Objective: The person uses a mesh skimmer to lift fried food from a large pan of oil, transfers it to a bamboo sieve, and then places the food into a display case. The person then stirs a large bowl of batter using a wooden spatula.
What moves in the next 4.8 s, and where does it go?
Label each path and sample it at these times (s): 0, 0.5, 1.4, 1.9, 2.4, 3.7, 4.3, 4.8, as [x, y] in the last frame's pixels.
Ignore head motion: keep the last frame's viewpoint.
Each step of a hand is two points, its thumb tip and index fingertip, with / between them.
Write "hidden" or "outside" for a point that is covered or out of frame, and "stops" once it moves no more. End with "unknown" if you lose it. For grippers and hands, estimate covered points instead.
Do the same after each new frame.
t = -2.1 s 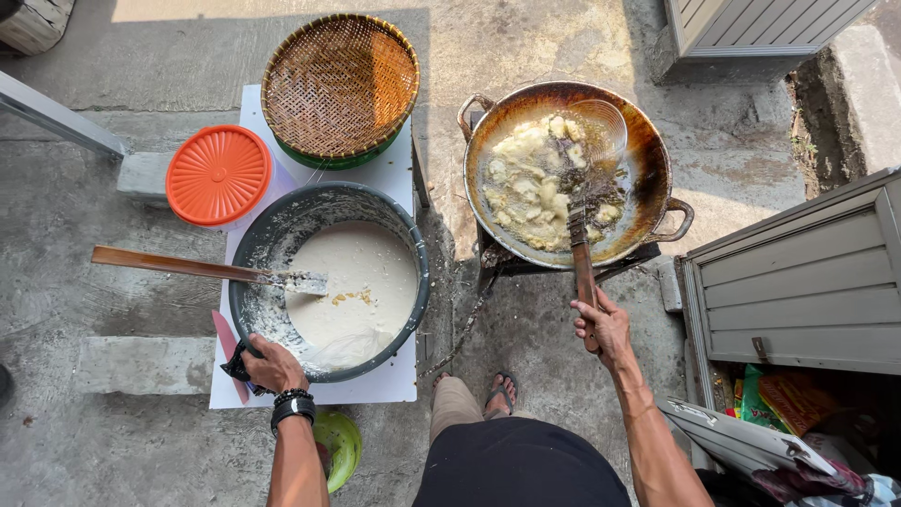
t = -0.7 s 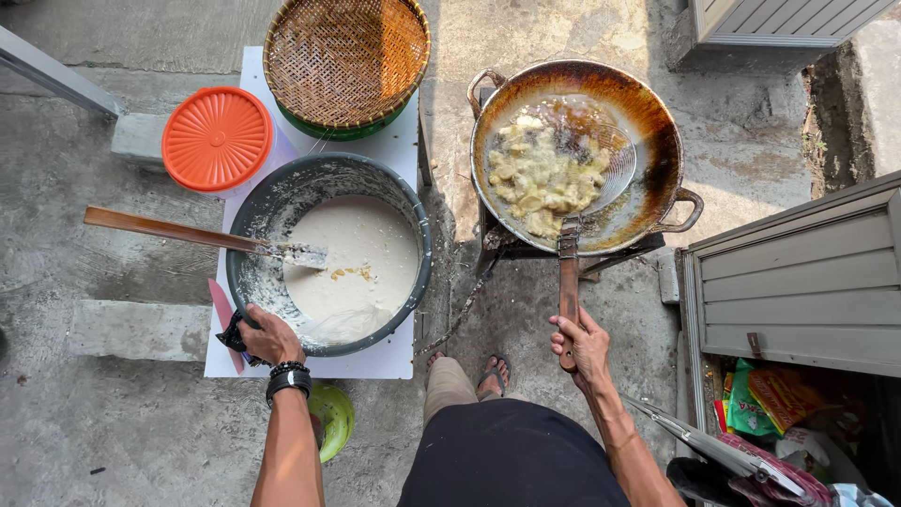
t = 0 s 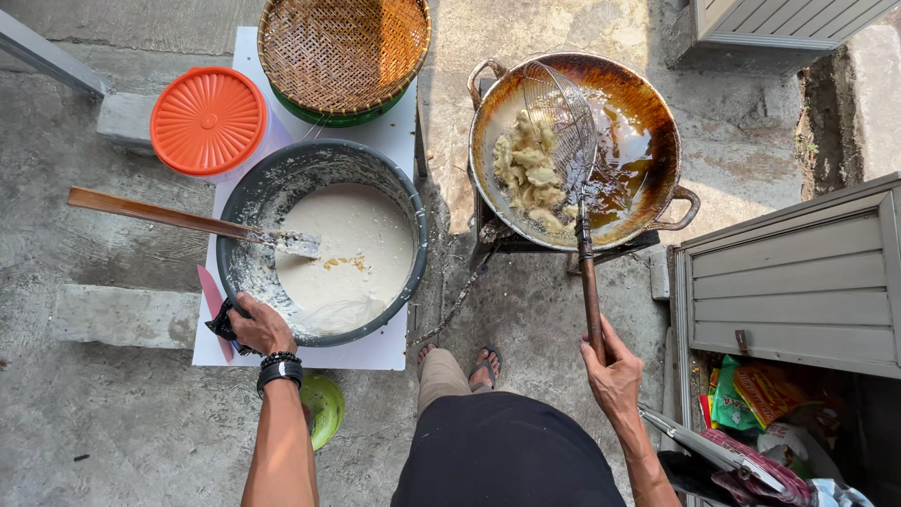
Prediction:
wire mesh skimmer with wooden handle: [581, 208] [620, 238] [573, 207] [633, 234] [568, 204] [569, 205] [575, 218] [642, 221]
batch of battered fritters: [532, 169] [537, 161] [533, 173] [550, 174] [532, 153] [542, 151] [529, 165] [541, 164]
right hand: [584, 345]/[600, 312] [593, 323]/[604, 302] [586, 339]/[602, 303] [603, 329]/[618, 309] [564, 306]/[577, 280] [568, 298]/[568, 281] [580, 344]/[595, 311] [610, 339]/[626, 315]

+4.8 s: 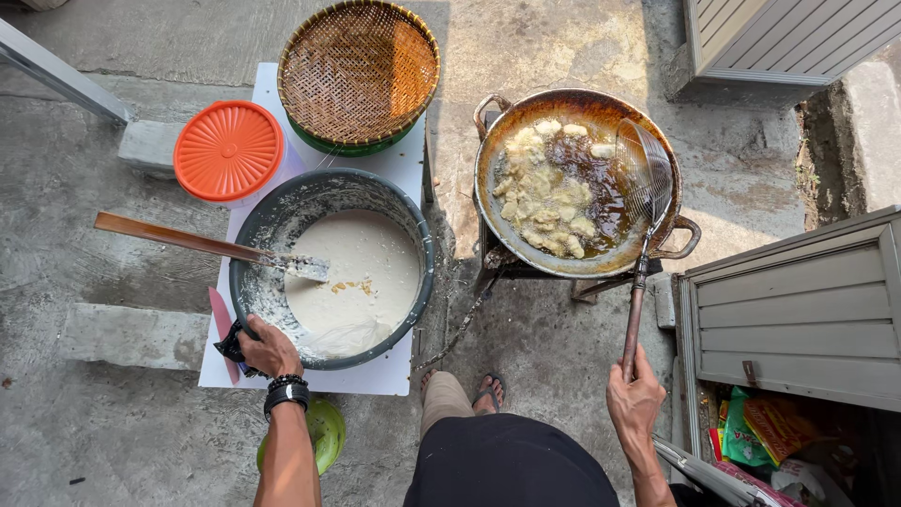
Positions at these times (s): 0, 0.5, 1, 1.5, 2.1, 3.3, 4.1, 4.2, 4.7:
wire mesh skimmer with wooden handle: [643, 251] [566, 231] [570, 255] [639, 237] [560, 240] [575, 264] [542, 232] [545, 230] [580, 252]
batch of battered fritters: [545, 194] [537, 178] [549, 213] [560, 205] [541, 188] [533, 187] [516, 186] [516, 180] [539, 182]
left hand: [248, 318]/[259, 326] [247, 318]/[259, 327] [248, 317]/[260, 326] [248, 317]/[258, 326] [254, 318]/[266, 326] [255, 320]/[278, 325] stops
right hand: [614, 368]/[630, 344] [563, 322]/[567, 299] [577, 390]/[594, 358] [619, 365]/[640, 339] [545, 328]/[550, 314] [537, 330]/[543, 324] [518, 355]/[540, 328] [520, 361]/[544, 334] [539, 326]/[549, 315]

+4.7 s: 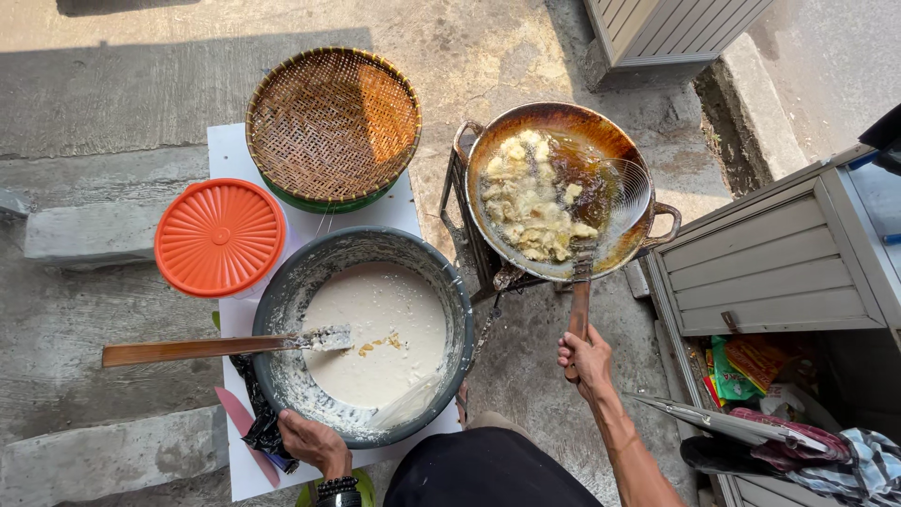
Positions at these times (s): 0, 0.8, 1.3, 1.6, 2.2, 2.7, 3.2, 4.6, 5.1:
wire mesh skimmer with wooden handle: [586, 256] [573, 262] [612, 269] [546, 256] [568, 242] [592, 276] [557, 236] [558, 232] [566, 225]
batch of battered fritters: [531, 199] [532, 215] [533, 208] [523, 202] [516, 204] [521, 197] [519, 183] [520, 193] [520, 205]
right hand: [567, 334]/[570, 320] [580, 392]/[597, 358] [590, 352]/[601, 329] [547, 330]/[544, 317] [577, 377]/[595, 344] [578, 349]/[582, 332] [558, 333]/[572, 301] [556, 336]/[568, 307] [565, 356]/[584, 325]

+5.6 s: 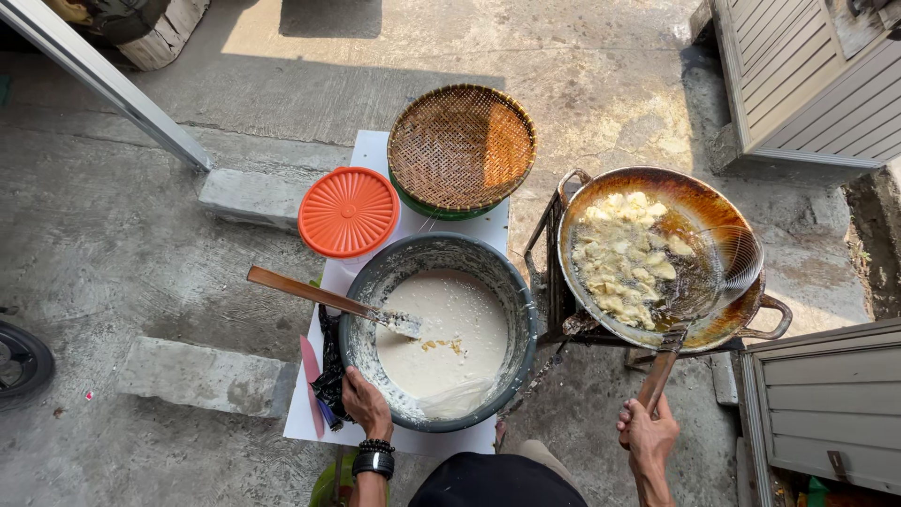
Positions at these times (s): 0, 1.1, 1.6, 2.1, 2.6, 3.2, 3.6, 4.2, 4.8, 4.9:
wire mesh skimmer with wooden handle: [676, 332] [664, 323] [706, 320] [646, 299] [681, 305] [640, 292] [654, 306] [718, 331] [647, 301] [652, 303]
batch of battered fritters: [624, 256] [615, 282] [613, 274] [604, 251] [622, 262] [603, 244] [619, 267] [622, 267] [604, 245] [608, 252]
left hand: [347, 371]/[359, 369] [340, 395]/[352, 395] [329, 396]/[347, 398] [326, 393]/[338, 392] stops
right hand: [631, 400]/[643, 387] [666, 457]/[683, 421] [676, 411]/[682, 399] [638, 407]/[651, 378] [678, 435]/[698, 400] [641, 382]/[642, 355] [665, 442]/[678, 403] [691, 427]/[704, 398] [653, 419]/[667, 383] [659, 433]/[673, 396]

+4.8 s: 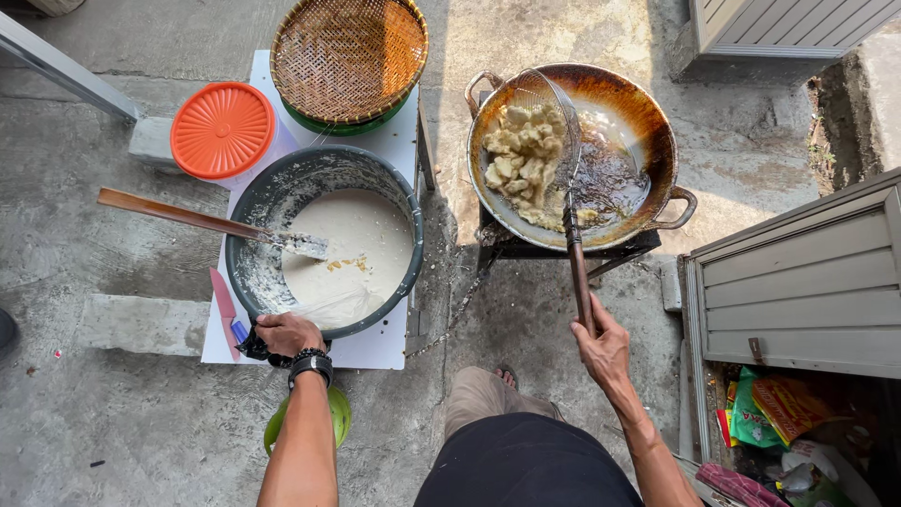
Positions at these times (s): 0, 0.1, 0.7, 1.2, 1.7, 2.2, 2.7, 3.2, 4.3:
wire mesh skimmer with wooden handle: [570, 208] [574, 210] [651, 222] [576, 226] [581, 207] [643, 207] [569, 216] [578, 205] [584, 210]
batch of battered fritters: [527, 155] [530, 162] [547, 176] [540, 169] [534, 170] [545, 174] [538, 160] [532, 178] [542, 179]
right hand: [574, 324]/[590, 289] [579, 336]/[594, 300] [620, 332]/[639, 304] [570, 311]/[577, 289] [579, 331]/[596, 297] [617, 322]/[634, 294] [571, 302]/[578, 277] [585, 337]/[602, 302] [594, 331]/[607, 296]

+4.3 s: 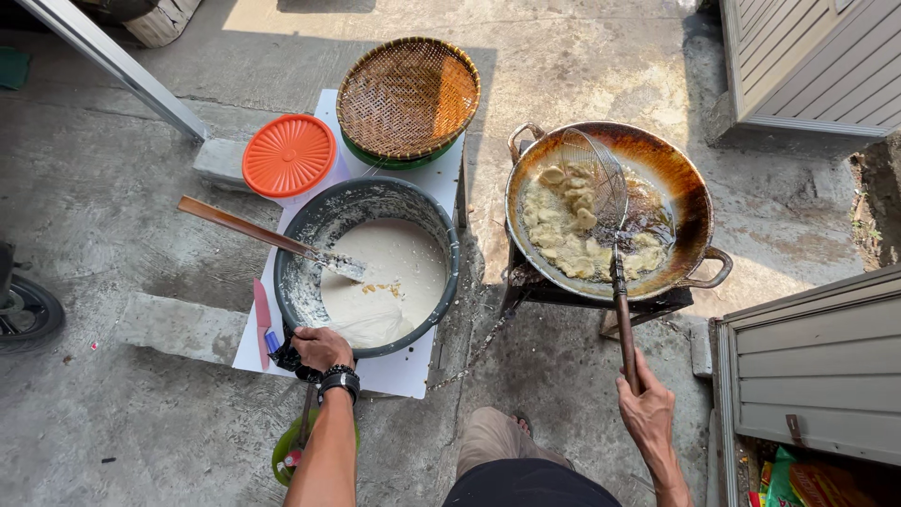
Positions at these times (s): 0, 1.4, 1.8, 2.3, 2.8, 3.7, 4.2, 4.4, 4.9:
wire mesh skimmer with wooden handle: [617, 256] [611, 267] [665, 266] [646, 295] [581, 295] [627, 264] [594, 265] [621, 262] [629, 298]
right hand: [621, 379]/[636, 344] [611, 398]/[627, 365] [640, 392]/[660, 364] [628, 399]/[637, 375] [601, 428]/[615, 393] [617, 343]/[618, 332] [604, 394]/[619, 360] [620, 393]/[640, 361] [611, 380]/[618, 360]

